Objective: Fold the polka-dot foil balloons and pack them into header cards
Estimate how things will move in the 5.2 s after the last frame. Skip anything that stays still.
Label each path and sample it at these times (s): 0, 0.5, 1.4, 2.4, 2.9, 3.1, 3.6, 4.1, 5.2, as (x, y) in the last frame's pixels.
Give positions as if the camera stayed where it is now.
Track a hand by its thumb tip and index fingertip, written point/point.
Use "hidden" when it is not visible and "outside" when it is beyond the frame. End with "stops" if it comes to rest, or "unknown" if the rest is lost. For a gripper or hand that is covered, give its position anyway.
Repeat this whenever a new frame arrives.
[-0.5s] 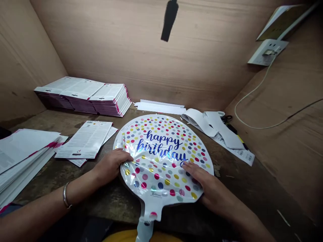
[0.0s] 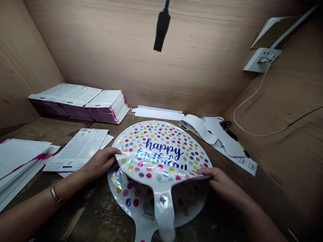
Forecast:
polka-dot birthday foil balloon: (161, 156) (159, 147) (161, 150) (160, 152) (159, 151) (160, 150) (166, 173) (150, 186) (149, 158)
left hand: (118, 156)/(122, 156) (122, 147)/(117, 154) (126, 146)/(128, 140) (145, 180)/(144, 160) (155, 174)/(158, 167) (159, 175)/(158, 166) (150, 178)/(158, 175) (131, 193)/(135, 190) (121, 178)/(123, 158)
right hand: (201, 178)/(192, 177) (197, 155)/(196, 160) (197, 156)/(199, 162) (184, 182)/(180, 167) (185, 178)/(181, 165) (195, 172)/(185, 163) (198, 240)/(182, 195) (188, 193)/(178, 174) (174, 159)/(179, 167)

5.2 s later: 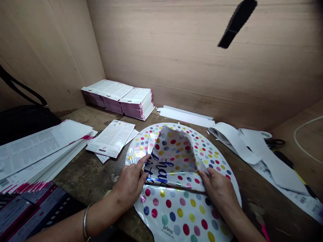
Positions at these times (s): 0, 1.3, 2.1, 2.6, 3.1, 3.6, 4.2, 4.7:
polka-dot birthday foil balloon: (173, 161) (172, 170) (172, 165) (191, 163) (178, 173) (177, 169) (181, 172) (183, 170)
left hand: (145, 173)/(148, 155) (164, 180)/(163, 158) (164, 149)/(162, 146) (166, 158)/(171, 158) (153, 171)/(154, 174) (155, 161)/(158, 159) (176, 173)/(178, 157) (175, 173)/(175, 156)
right hand: (200, 169)/(205, 180) (181, 186)/(182, 167) (195, 169)/(199, 153) (215, 181)/(207, 170) (206, 193)/(199, 196) (201, 175)/(203, 184) (200, 176)/(199, 176) (207, 171)/(206, 162)

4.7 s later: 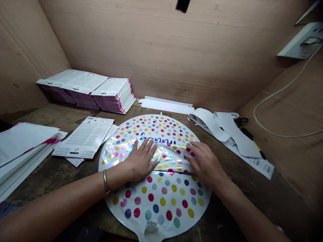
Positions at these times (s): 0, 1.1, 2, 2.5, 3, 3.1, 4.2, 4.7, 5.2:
polka-dot birthday foil balloon: (166, 158) (160, 183) (161, 160) (161, 158) (173, 174) (169, 174) (162, 168) (198, 167) (233, 166)
white printed header card: (23, 140) (23, 140) (23, 140) (23, 140) (23, 140) (23, 140) (23, 140) outside (150, 193)
left hand: (158, 162)/(158, 146) (146, 178)/(155, 176) (146, 162)/(150, 160) (158, 175)/(160, 162) (157, 167)/(162, 168) (157, 174)/(163, 173) (116, 168)/(119, 160) outside (142, 202)/(154, 181)
right hand: (187, 155)/(186, 147) (176, 189)/(162, 174) (174, 165)/(172, 166) (170, 171)/(163, 154) unknown

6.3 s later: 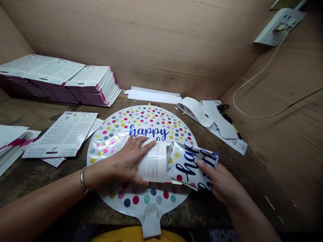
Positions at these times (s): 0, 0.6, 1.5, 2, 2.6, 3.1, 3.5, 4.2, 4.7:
polka-dot birthday foil balloon: (193, 167) (180, 169) hidden hidden hidden hidden hidden hidden hidden
white printed header card: (149, 161) (153, 165) (154, 157) (147, 156) (145, 155) (146, 156) (147, 156) (148, 156) (148, 154)
left hand: (146, 185)/(156, 142) (146, 190)/(160, 147) (147, 180)/(155, 161) (142, 172)/(149, 161) (142, 172)/(149, 161) (143, 170)/(150, 159) (143, 171)/(151, 160) (143, 170)/(150, 161) (142, 167)/(149, 159)
right hand: (196, 159)/(194, 153) (184, 160)/(181, 158) (170, 177)/(162, 167) (157, 165)/(155, 168) (152, 168)/(148, 170) (156, 170)/(152, 172) (157, 172)/(155, 177) (149, 163)/(147, 166) (206, 185)/(203, 182)

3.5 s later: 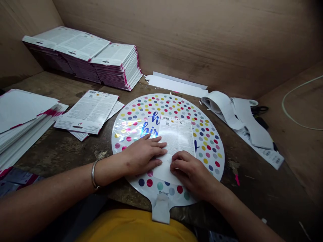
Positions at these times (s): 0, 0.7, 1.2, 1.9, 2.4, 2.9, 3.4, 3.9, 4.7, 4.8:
white printed header card: (175, 149) (175, 149) (174, 146) (173, 142) (173, 139) (178, 140) (192, 141) (184, 143) (149, 143) (115, 118)
white adhesive backing strip: hidden hidden (240, 224) hidden hidden hidden (257, 239) stops
left hand: (160, 162)/(169, 153) (160, 161)/(168, 153) (160, 158)/(168, 151) (163, 168)/(162, 170) (160, 157)/(154, 158) (164, 156)/(159, 128) (187, 164)/(181, 155) (191, 172)/(183, 160) (132, 160)/(145, 146) (92, 134)/(112, 121)
right hand: (176, 167)/(173, 171) (168, 156)/(166, 158) (234, 193)/(230, 189) (181, 174)/(176, 170) (181, 161)/(185, 166) (192, 149)/(195, 152) (200, 174)/(201, 152) (198, 180)/(198, 166) (170, 166)/(164, 154) (171, 165)/(168, 150)

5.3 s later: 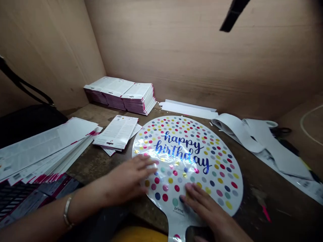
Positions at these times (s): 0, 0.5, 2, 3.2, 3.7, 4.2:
polka-dot birthday foil balloon: (184, 158) (194, 159) (200, 151) (238, 135) (233, 136) (222, 137)
polka-dot birthday foil balloon: hidden hidden (189, 194) (181, 156) (178, 159) (169, 166)
left hand: (146, 186)/(158, 169) (173, 188)/(176, 193) (190, 156)/(188, 164) (176, 156)/(177, 140) (177, 152)/(177, 141) (178, 147)/(167, 121)
right hand: (195, 230)/(182, 196) (193, 234)/(185, 194) (210, 186)/(213, 159) (289, 113)/(284, 120) unknown

